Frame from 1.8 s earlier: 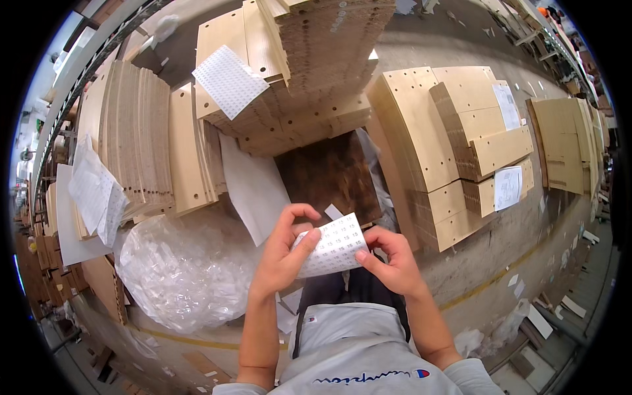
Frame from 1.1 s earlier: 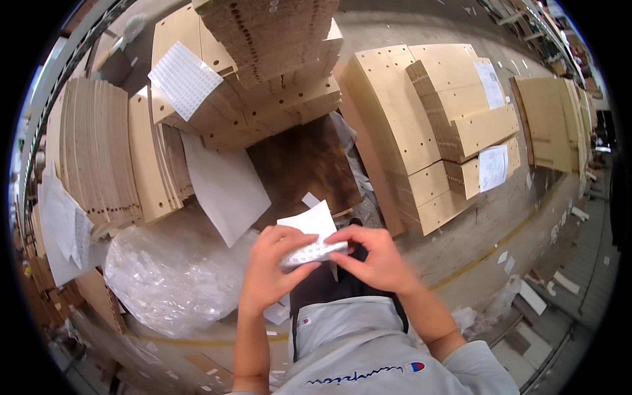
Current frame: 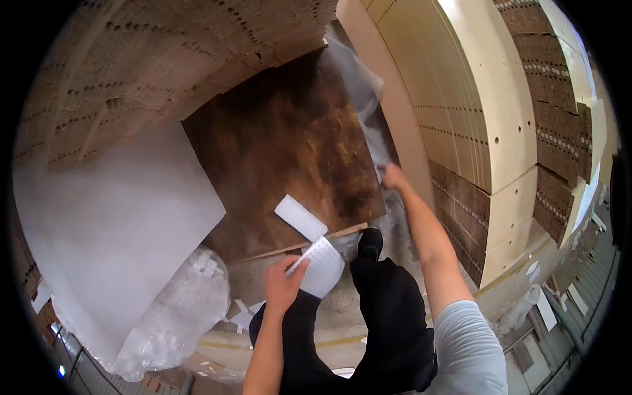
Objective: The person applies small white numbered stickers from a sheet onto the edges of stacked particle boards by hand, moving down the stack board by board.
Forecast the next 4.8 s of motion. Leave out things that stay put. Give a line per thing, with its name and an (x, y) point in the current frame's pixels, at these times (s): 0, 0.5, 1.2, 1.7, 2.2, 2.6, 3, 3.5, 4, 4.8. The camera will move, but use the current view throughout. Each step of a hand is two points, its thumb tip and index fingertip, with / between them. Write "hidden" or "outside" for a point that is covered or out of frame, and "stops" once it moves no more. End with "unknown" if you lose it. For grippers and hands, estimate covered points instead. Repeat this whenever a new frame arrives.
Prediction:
white sheet of numbered stickers: (319, 267) (327, 257) (269, 220) (240, 241) (197, 300) (197, 226) (202, 226) (212, 201) (133, 225) hidden
clear plastic sticker bag: (380, 178) (392, 216) (348, 191) (323, 164) stops
left hand: (306, 263)/(300, 262) (318, 249)/(313, 247) (236, 219)/(240, 222) (220, 225)/(224, 220) (161, 270)/(162, 263) (175, 217)/(175, 211) (189, 205)/(187, 199) (195, 169)/(195, 164) (109, 177)/(113, 166) unknown
right hand: (381, 179)/(376, 171) (389, 222)/(396, 215) (322, 218)/(326, 215) (284, 215)/(281, 179) (171, 254)/(180, 238) (188, 204)/(213, 190) (200, 182)/(180, 160) (219, 165)/(197, 148) (89, 122)/(68, 110) unknown

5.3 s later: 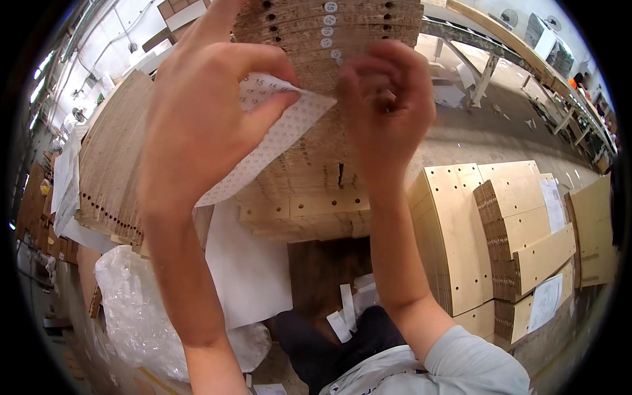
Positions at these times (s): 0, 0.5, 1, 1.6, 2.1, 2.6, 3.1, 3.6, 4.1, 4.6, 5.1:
white sheet of numbered stickers: (276, 126) (278, 128) (283, 124) (284, 126) (296, 184) (326, 208) (321, 183) (321, 213) (321, 224) (315, 228) (314, 232)
left hand: (288, 92)/(287, 79) (282, 90)/(275, 75) (276, 93)/(272, 80) (283, 94)/(277, 80) (289, 164)/(288, 149) (315, 161)/(319, 148) (304, 139)/(302, 136) (306, 185)/(308, 180) (305, 200)/(306, 195) (299, 210)/(303, 203) (297, 216)/(300, 209)
right hand: (345, 70)/(373, 55) (344, 68)/(364, 52) (350, 82)/(381, 59) (349, 75)/(376, 64) (337, 161)/(342, 134) (347, 157)/(345, 143) (350, 125)/(359, 116) (342, 92)/(354, 94) (352, 88)/(373, 86) (344, 94)/(358, 90) (341, 106)/(356, 87)

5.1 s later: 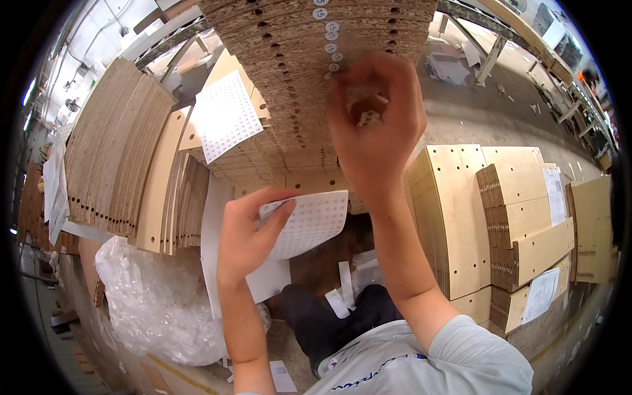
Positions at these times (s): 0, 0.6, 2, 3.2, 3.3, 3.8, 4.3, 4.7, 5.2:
white sheet of numbered stickers: (309, 221) (308, 223) (332, 233) (328, 238) (325, 241) (319, 216) (319, 221) (325, 224) (321, 221)
left hand: (290, 204)/(294, 196) (291, 206)/(296, 198) (310, 214)/(306, 155) (297, 213)/(297, 170) (294, 213)/(292, 173) (285, 217)/(283, 175) (288, 220)/(287, 182) (297, 224)/(296, 186) (289, 224)/(287, 182)
right hand: (339, 85)/(357, 65) (335, 83)/(361, 55) (329, 216)/(320, 198) (317, 213)/(316, 205) (315, 207)/(314, 198) (342, 106)/(346, 97) (342, 96)/(352, 94) (340, 104)/(355, 89) (337, 143)/(347, 130)

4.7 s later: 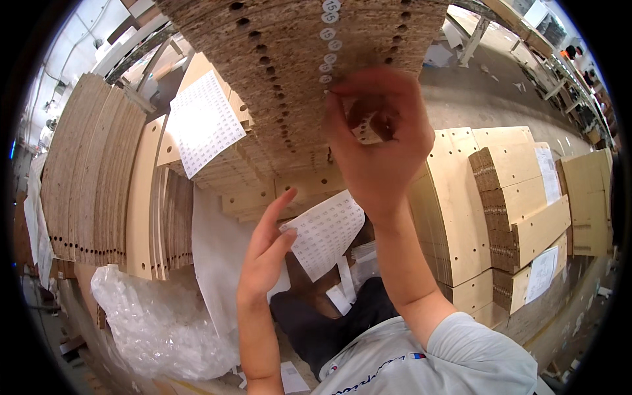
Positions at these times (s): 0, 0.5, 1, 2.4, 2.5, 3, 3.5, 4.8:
white sheet of numbered stickers: (324, 232) (320, 230) (314, 247) (330, 250) (330, 256) (332, 259) (333, 263) (330, 255)
left hand: (294, 236)/(288, 193) (286, 237)/(279, 190) (286, 231)/(278, 181) (300, 243)/(289, 204) (299, 245)/(290, 209) (302, 251)/(295, 215) (306, 253)/(300, 218) (297, 246)/(292, 212)
right hand: (335, 101)/(354, 83) (334, 147)/(346, 131) (319, 217)/(315, 208) (329, 122)/(338, 114) (329, 115)/(338, 108) (351, 104)/(362, 98) (328, 106)/(337, 106) (340, 122)/(367, 116)

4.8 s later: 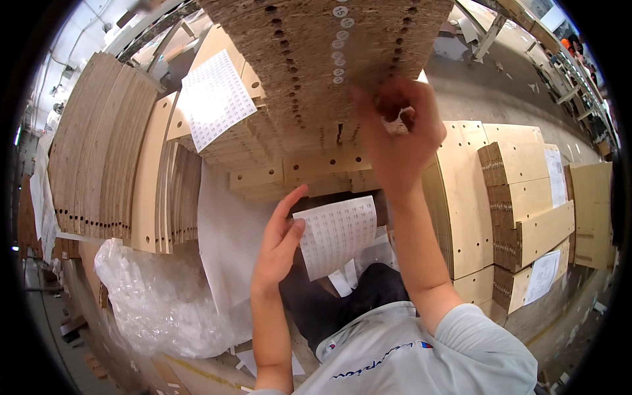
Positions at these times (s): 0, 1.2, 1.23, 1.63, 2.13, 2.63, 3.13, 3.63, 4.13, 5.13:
white sheet of numbered stickers: (336, 234) (368, 243) (369, 243) (372, 239) (359, 247) (341, 257) (347, 257) (351, 253) (346, 250) (334, 238)
left hand: (304, 223)/(300, 189) (343, 223)/(336, 218) (344, 221)/(338, 214) (346, 207)/(343, 197) (328, 211)/(327, 208) (312, 214)/(313, 214) (322, 216)/(322, 216) (325, 208)/(325, 209) (321, 208)/(321, 208) (308, 211)/(309, 213)
right hand: (352, 101)/(379, 97) (392, 210)/(394, 208) (393, 209)/(396, 207) (400, 197)/(399, 179) (381, 206)/(379, 193) (364, 214)/(359, 202) (378, 219)/(375, 209) (379, 217)/(378, 208) (377, 216)/(375, 206) (372, 181)/(377, 162)

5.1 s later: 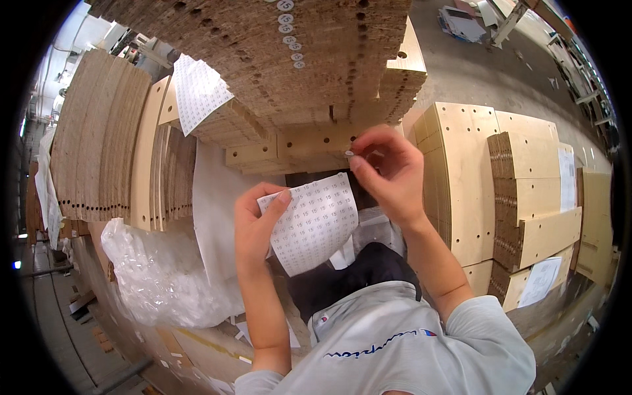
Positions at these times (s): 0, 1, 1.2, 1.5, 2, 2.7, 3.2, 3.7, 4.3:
white sheet of numbered stickers: (312, 222) (305, 254) (307, 250) (307, 251) (318, 247) (320, 259) stops
left hand: (286, 195)/(289, 196) (283, 211)/(284, 214) (286, 210)/(287, 213) (286, 209)/(287, 212) (290, 226)/(288, 226) (299, 244)/(297, 244) stops
right hand: (351, 167)/(355, 148) (347, 226)/(324, 222) (350, 217)/(321, 212) (354, 214)/(325, 212) (314, 104)/(321, 97) (309, 75)/(323, 74) (314, 85)/(336, 77) (320, 81)/(334, 75) (323, 97)/(345, 80)

